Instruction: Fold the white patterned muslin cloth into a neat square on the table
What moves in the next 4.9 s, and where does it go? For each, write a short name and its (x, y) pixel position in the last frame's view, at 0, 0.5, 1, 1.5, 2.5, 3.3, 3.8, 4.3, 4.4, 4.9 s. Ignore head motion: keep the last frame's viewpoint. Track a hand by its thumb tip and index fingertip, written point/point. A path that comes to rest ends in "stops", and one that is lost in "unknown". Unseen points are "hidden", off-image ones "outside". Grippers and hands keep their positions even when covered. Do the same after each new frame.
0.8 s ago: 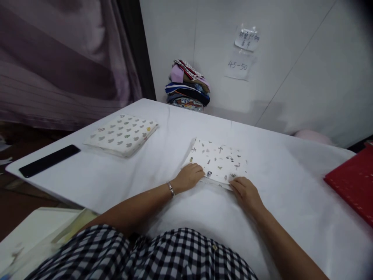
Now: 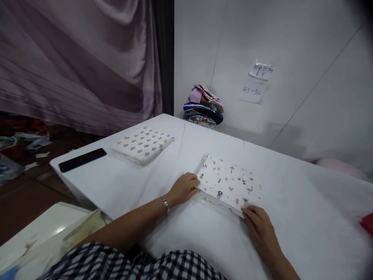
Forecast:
white flamingo-print muslin cloth: (228, 184) (228, 185) (230, 185) (232, 185) (247, 191) stops
left hand: (199, 189)/(200, 185) (197, 189)/(196, 191) (213, 204)/(216, 185) (211, 199)/(214, 187) (208, 185)/(215, 180) (209, 185)/(216, 184) (210, 190)/(219, 184) (216, 190)/(220, 193) (216, 191)/(220, 193) (217, 194)/(223, 193)
right hand: (247, 217)/(241, 210) (254, 222)/(246, 212) (254, 222)/(246, 215) (228, 216)/(225, 200) (241, 225)/(239, 213) (242, 231)/(239, 219) (242, 234)/(240, 220) (246, 231)/(239, 221) (246, 234)/(239, 221) (247, 238)/(238, 220)

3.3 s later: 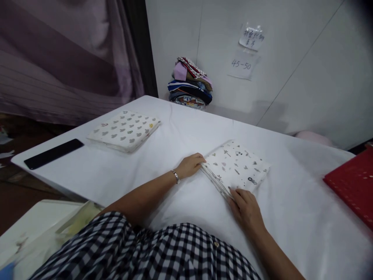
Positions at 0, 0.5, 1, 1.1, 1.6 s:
left hand: (200, 165)/(207, 163) (202, 169)/(210, 163) (207, 168)/(211, 170) (207, 169)/(211, 171) (208, 172)/(213, 171)

